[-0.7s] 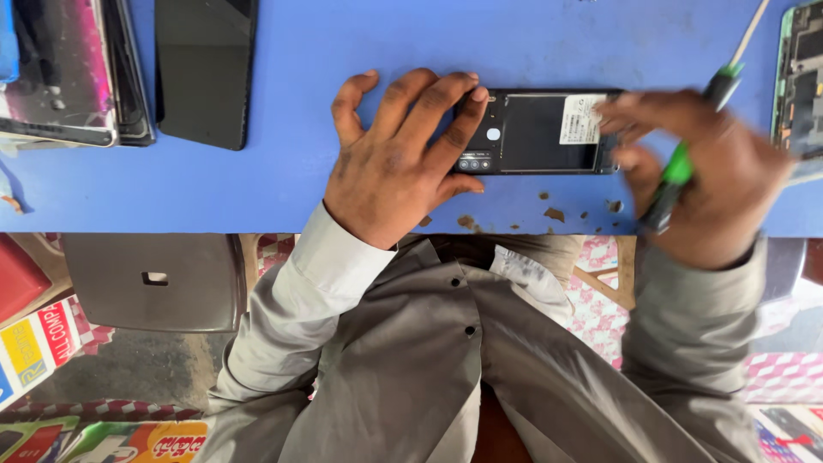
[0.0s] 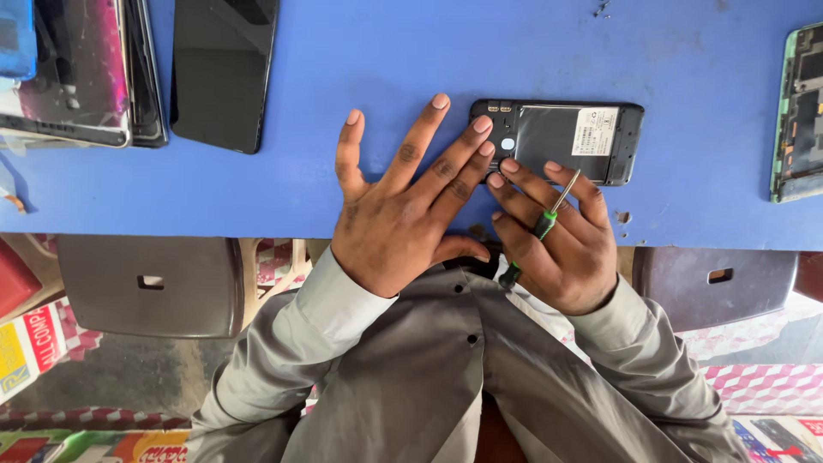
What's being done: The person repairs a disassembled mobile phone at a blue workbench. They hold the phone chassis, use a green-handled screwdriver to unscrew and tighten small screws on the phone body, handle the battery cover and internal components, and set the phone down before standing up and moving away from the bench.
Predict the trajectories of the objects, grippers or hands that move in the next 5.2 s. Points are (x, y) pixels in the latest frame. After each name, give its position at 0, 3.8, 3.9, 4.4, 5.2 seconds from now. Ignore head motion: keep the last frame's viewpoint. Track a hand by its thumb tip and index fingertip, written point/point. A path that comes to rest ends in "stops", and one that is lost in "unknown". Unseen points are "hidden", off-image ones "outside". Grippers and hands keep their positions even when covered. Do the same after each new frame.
green and black screwdriver: (543, 228) outside outside outside outside
right hand: (501, 223)/(502, 215) outside outside outside outside

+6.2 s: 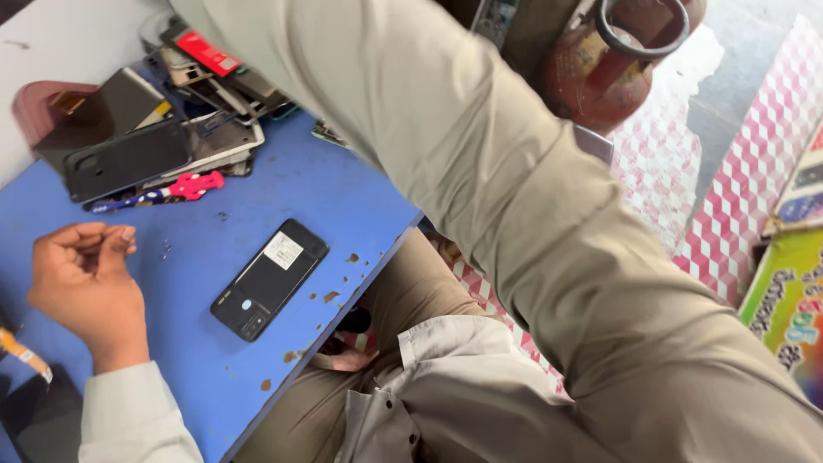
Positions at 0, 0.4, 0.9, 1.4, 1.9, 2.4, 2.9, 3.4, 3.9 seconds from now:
green and black screwdriver: (55, 134) outside (200, 106) (228, 151) (235, 157) (240, 153) (248, 156) (269, 182) (257, 208)
left hand: (121, 226)/(102, 235) (110, 217)/(78, 219) (146, 209)/(140, 206) (160, 215)/(152, 206) (171, 215)/(165, 210) (172, 213)/(162, 217) (180, 210)/(168, 218) (191, 245)/(176, 227) (213, 255)/(192, 235)
right hand: outside outside (193, 111)/(208, 70) (215, 160)/(221, 151) (221, 169)/(229, 165) (226, 169)/(234, 168) (237, 174)/(246, 177) (251, 196)/(261, 202) (244, 231)/(256, 220)

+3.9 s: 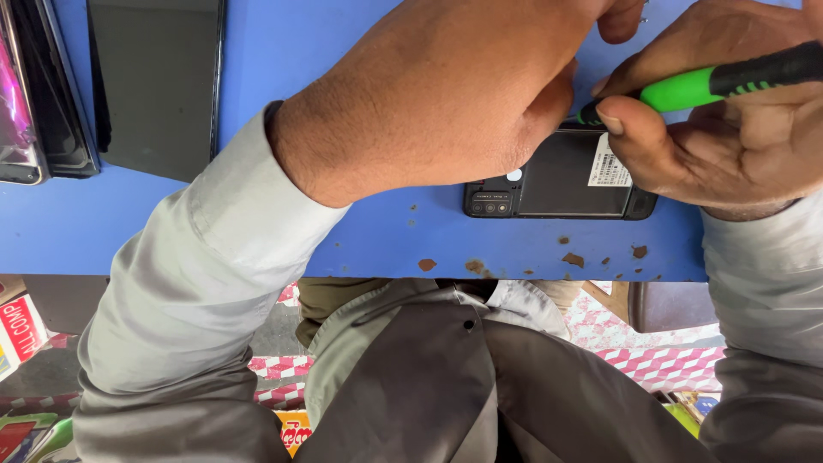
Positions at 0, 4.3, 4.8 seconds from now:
green and black screwdriver: (669, 93) (583, 119) outside
right hand: (603, 87)/(634, 97) (585, 121)/(586, 90) outside

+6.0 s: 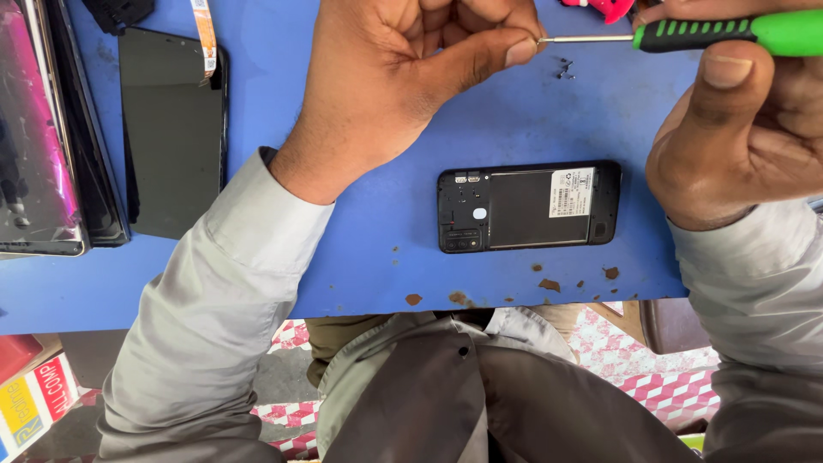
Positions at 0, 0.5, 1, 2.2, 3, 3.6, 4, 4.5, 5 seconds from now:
green and black screwdriver: (727, 33) (725, 28) (725, 26) (717, 23) (718, 26) (643, 71) (553, 141) (531, 158) (534, 158)
left hand: (525, 47)/(510, 53) (524, 42)/(511, 51) (521, 43)/(512, 47) (519, 38)/(507, 44) (521, 41)/(513, 37) (509, 98)/(493, 52) (464, 122)/(487, 78) (469, 137)/(464, 106) (469, 137)/(460, 112)
right hand: (724, 43)/(697, 11) (728, 48)/(699, 18) (716, 38)/(682, 14) (709, 39)/(680, 16) (676, 48)/(707, 9) (616, 85)/(675, 32) (539, 144)/(592, 70) (521, 165)/(555, 116) (532, 167)/(537, 134)

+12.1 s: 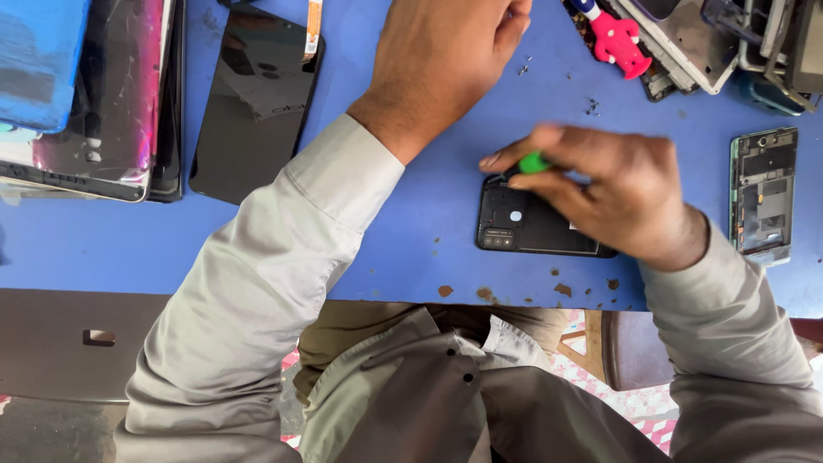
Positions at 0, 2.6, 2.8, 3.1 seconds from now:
right hand: (524, 167)/(530, 138) (668, 53)/(692, 40) (677, 51)/(704, 37) (714, 62)/(711, 76)

